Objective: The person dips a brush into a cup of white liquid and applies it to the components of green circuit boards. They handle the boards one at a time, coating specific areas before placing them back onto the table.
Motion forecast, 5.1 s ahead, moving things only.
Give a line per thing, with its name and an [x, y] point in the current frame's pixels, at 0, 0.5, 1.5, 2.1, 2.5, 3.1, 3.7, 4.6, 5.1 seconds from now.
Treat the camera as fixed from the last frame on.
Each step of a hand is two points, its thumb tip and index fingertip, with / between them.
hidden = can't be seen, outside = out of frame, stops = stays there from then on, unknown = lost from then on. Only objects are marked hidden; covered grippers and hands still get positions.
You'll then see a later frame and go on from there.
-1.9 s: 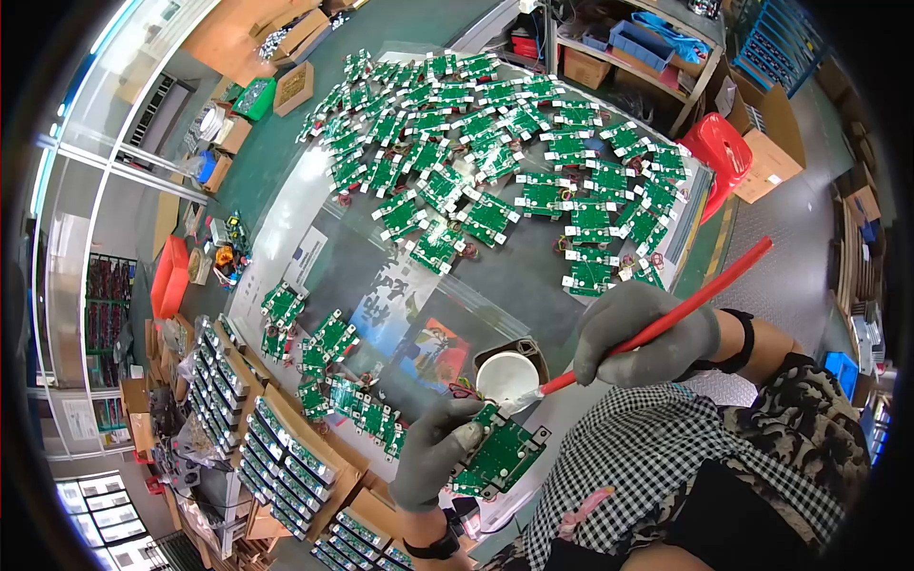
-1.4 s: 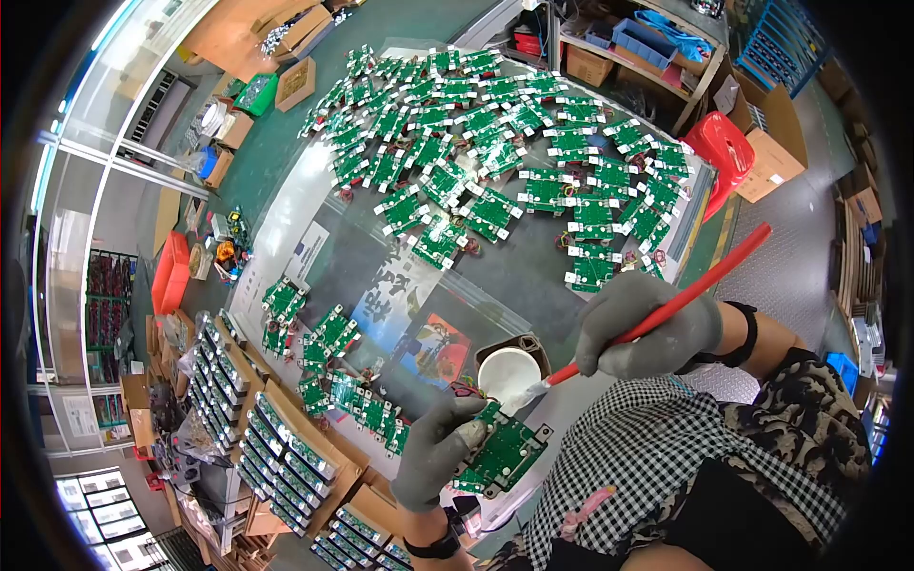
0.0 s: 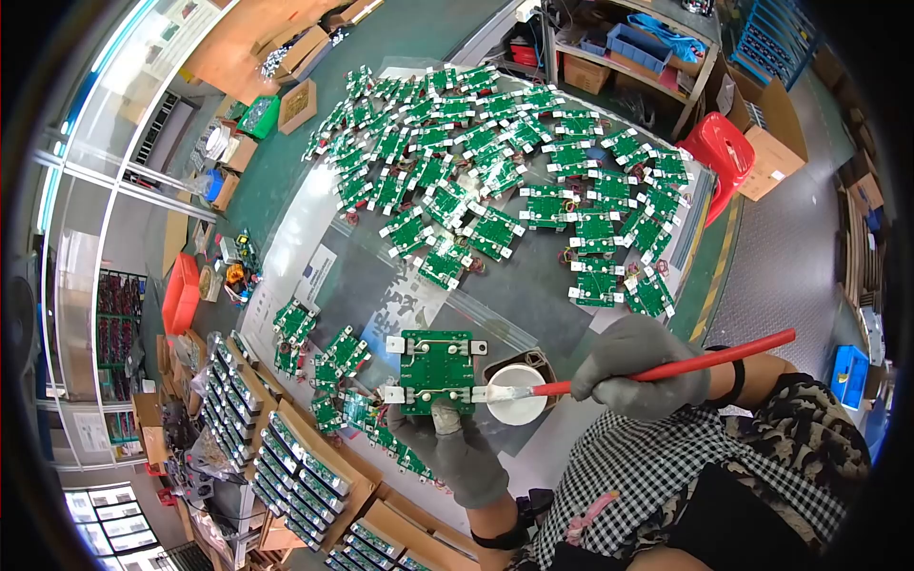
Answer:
red-handled brush: [640, 375] [651, 347] [671, 268] [661, 241] [606, 281] [550, 378] [575, 343] [601, 337] [596, 341]
green circuit board: [437, 373] [436, 377] [462, 328] [530, 280] stops
green circuit board: [328, 410] [328, 410] [328, 410] [328, 410] [328, 410] [343, 410] [375, 391] [358, 422] [329, 468]
green circuit board: [360, 413] [360, 413] [360, 413] [360, 413] hidden hidden [390, 414] [380, 399] [380, 399]
left hand: [439, 405]/[402, 390] [435, 412]/[404, 392] [448, 342]/[432, 324] [449, 315]/[447, 299] [348, 354]/[334, 347] [337, 420]/[327, 402] [373, 419]/[356, 398] [340, 439]/[334, 418] [313, 483]/[297, 452]
right hand: [605, 385]/[588, 391] [618, 357]/[597, 365] [646, 279]/[624, 286] [655, 232]/[642, 247] [597, 289]/[580, 293] [526, 392]/[520, 392] [586, 340]/[547, 356] [599, 331]/[563, 345] [593, 338]/[567, 350]

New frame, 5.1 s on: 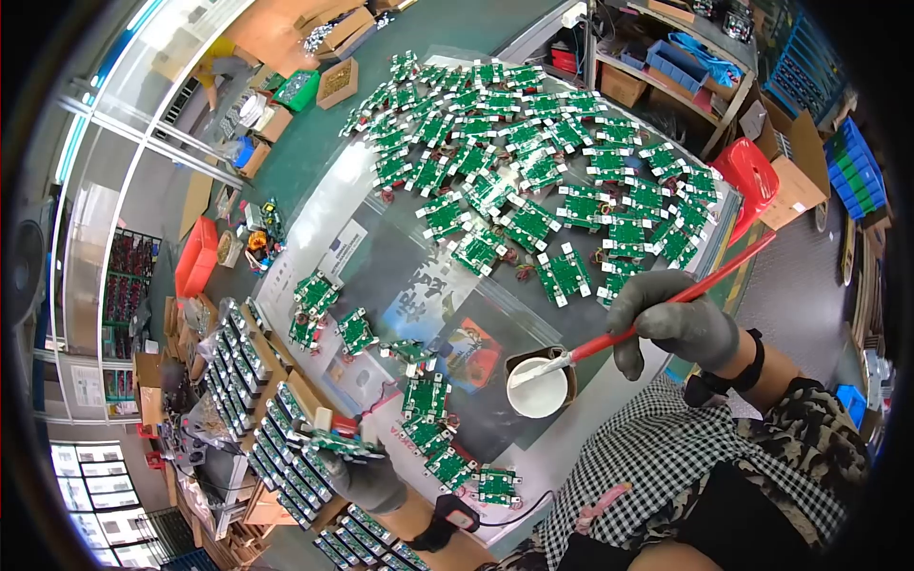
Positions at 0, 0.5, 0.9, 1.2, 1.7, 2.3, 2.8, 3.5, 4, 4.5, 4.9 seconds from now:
red-handled brush: [646, 323] [649, 323] [608, 339] [610, 359] [640, 397] [641, 408] [634, 406] [579, 430] [609, 402] [621, 374] [620, 355]
green circuit board: [338, 444] [347, 442] [481, 485] [485, 497] [490, 502] [474, 498] [471, 501] [353, 445] [370, 424] [380, 418] [384, 415]
left hand: [326, 456]/[311, 422] [325, 444]/[320, 415] [457, 467]/[464, 430] [463, 483]/[470, 448] [471, 487]/[476, 456] [454, 485]/[455, 451] [449, 486]/[449, 453] [367, 477]/[359, 440] [388, 458]/[380, 414] [390, 454]/[383, 406] [402, 458]/[391, 408]
right hand: [645, 319]/[617, 330] [650, 320]/[615, 332] [584, 361]/[562, 378] [582, 391]/[567, 403] [591, 443]/[575, 450] [594, 456]/[577, 464] [584, 451]/[572, 458] [524, 453]/[502, 464] [547, 427]/[524, 439] [556, 393]/[534, 400] [552, 381]/[532, 390]

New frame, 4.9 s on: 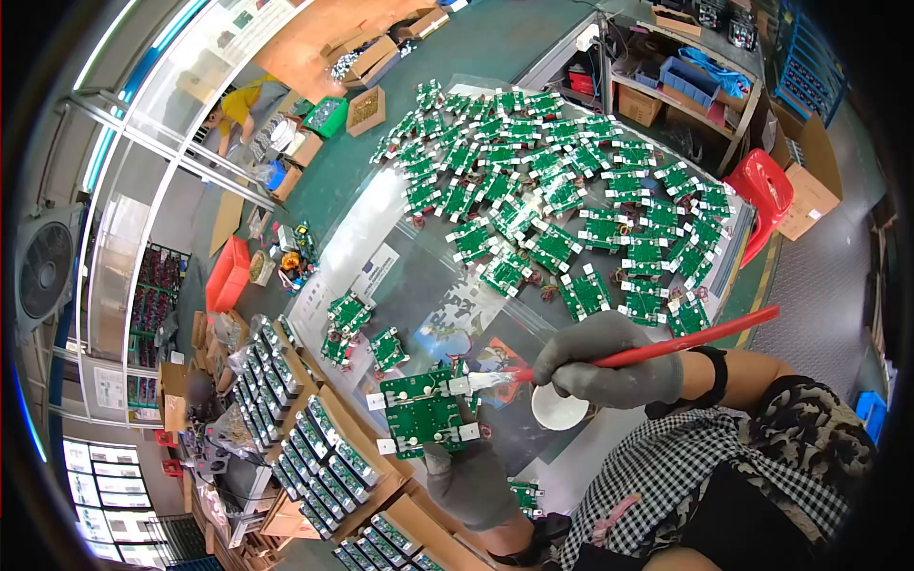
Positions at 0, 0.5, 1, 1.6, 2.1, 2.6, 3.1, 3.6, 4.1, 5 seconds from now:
red-handled brush: [628, 357] [664, 298] [712, 286] [675, 327] [656, 312] [581, 299] [660, 327] [591, 385] [612, 360] [668, 365]
green circuit board: [423, 411] [392, 315] [421, 242] stops
green circuit board: [387, 348] [387, 348] [387, 348] [388, 347] [375, 325] [451, 328] [413, 389] [452, 417] [456, 430] [531, 467]
left hand: [434, 455]/[426, 411] [397, 336]/[399, 331] [418, 264]/[423, 269] [397, 353]/[386, 378] [385, 336]/[373, 337] [465, 355]/[446, 349] [395, 413]/[400, 395] [443, 438]/[432, 413] [427, 446]/[415, 422] [513, 447]/[530, 422]
right hand: [569, 380]/[552, 389] [629, 303]/[616, 308] [695, 278]/[684, 285] [655, 328]/[639, 332] [624, 303]/[601, 296] [514, 328]/[513, 304] [609, 361]/[596, 370] [571, 401]/[569, 402] [595, 372]/[587, 379] [623, 410]/[605, 412]

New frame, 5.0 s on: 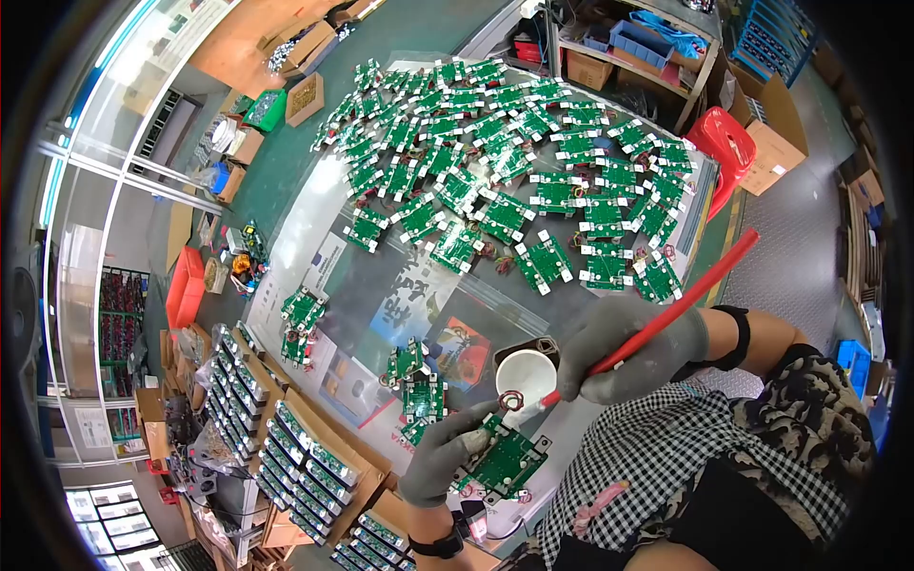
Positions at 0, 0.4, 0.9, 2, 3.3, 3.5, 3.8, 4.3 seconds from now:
red-handled brush: [641, 337] [636, 330] [640, 342] [633, 366] [619, 301] [628, 279] [632, 259] [594, 311]
green circuit board: [503, 457] [496, 457] [487, 451] [417, 361] [413, 339] [403, 296] [389, 250] [396, 256]
left hand: [480, 437]/[496, 407] [471, 437]/[485, 405] [464, 432]/[479, 403] [428, 395]/[400, 370] [411, 371]/[398, 347] [408, 307]/[396, 299] [400, 259]/[392, 266] [388, 368]/[393, 380]
right hand: [594, 392]/[574, 396] [596, 378]/[578, 383] [598, 393]/[578, 401] [583, 379]/[561, 384] [574, 318]/[556, 321] [590, 299]/[573, 305] [607, 267]/[589, 277] [572, 334]/[559, 338]

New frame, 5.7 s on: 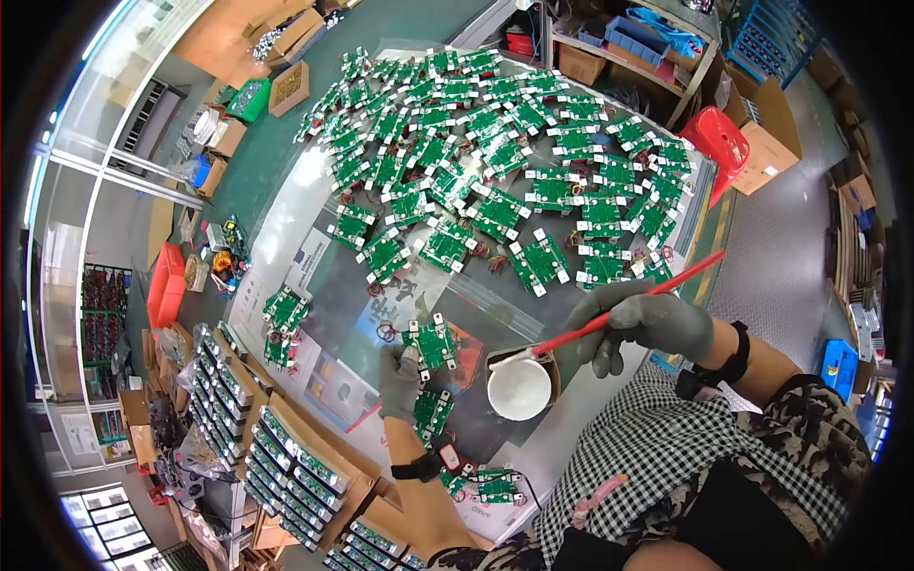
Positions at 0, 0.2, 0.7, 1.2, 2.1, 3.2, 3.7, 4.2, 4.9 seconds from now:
red-handled brush: [608, 317] [643, 297] [580, 379] [573, 380] [673, 333] [668, 348] [642, 391] [662, 371] [637, 346]
green circuit board: [431, 344] [451, 370] [526, 439] [520, 452] [505, 471] [423, 398] [413, 380] [412, 387] [419, 383]
left hand: [412, 348]/[409, 347] [417, 364]/[414, 347] [495, 431]/[493, 393] [494, 450]/[489, 410] [479, 452]/[481, 416] [398, 424]/[368, 386] [418, 417]/[379, 393] [413, 427]/[376, 399] [422, 425]/[374, 402]
right hand: [617, 315]/[582, 328] [627, 314]/[600, 307] [531, 402]/[528, 381] [518, 411]/[510, 396] [610, 390]/[582, 395] [615, 387]/[592, 388] [577, 402]/[563, 402] [593, 388]/[579, 387] [578, 359]/[561, 355]

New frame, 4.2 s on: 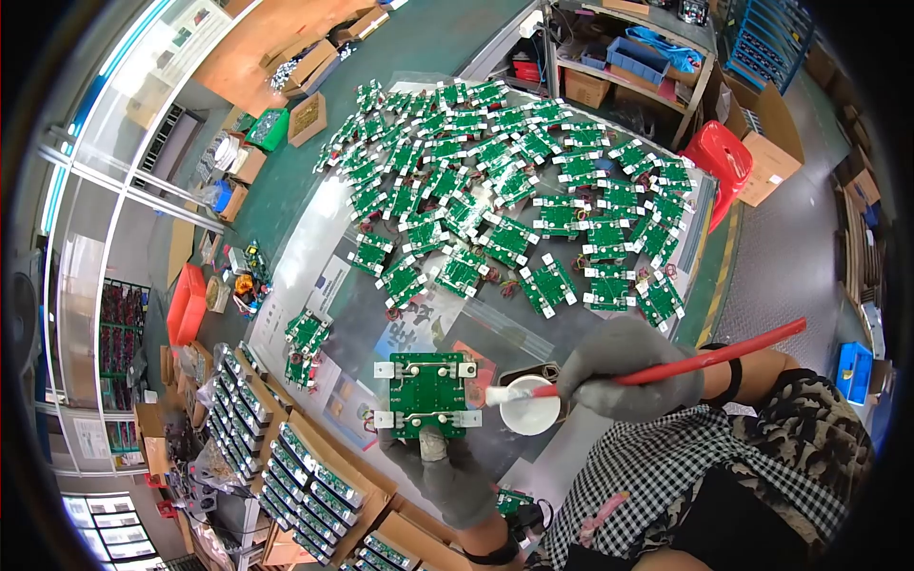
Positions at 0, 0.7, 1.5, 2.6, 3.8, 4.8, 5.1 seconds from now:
red-handled brush: [650, 374] [627, 354] [635, 275] [564, 387] [602, 355] [548, 355] [629, 285]
green circuit board: [427, 395] [433, 389] [499, 305] stops
green circuit board: [307, 331] [307, 331] [307, 331] [376, 441] [425, 412] [495, 395] [507, 440]
left hand: [428, 433]/[395, 409] [436, 430]/[393, 411] [399, 336]/[389, 327] [354, 459]/[362, 436] [398, 419]/[395, 411] [491, 434]/[459, 386] [471, 442]/[471, 397]
right hand: [587, 392]/[575, 391] [574, 367]/[559, 364] [613, 278]/[605, 283] [537, 403]/[531, 400] [602, 353]/[580, 364] [494, 374]/[498, 333] [625, 278]/[583, 290]

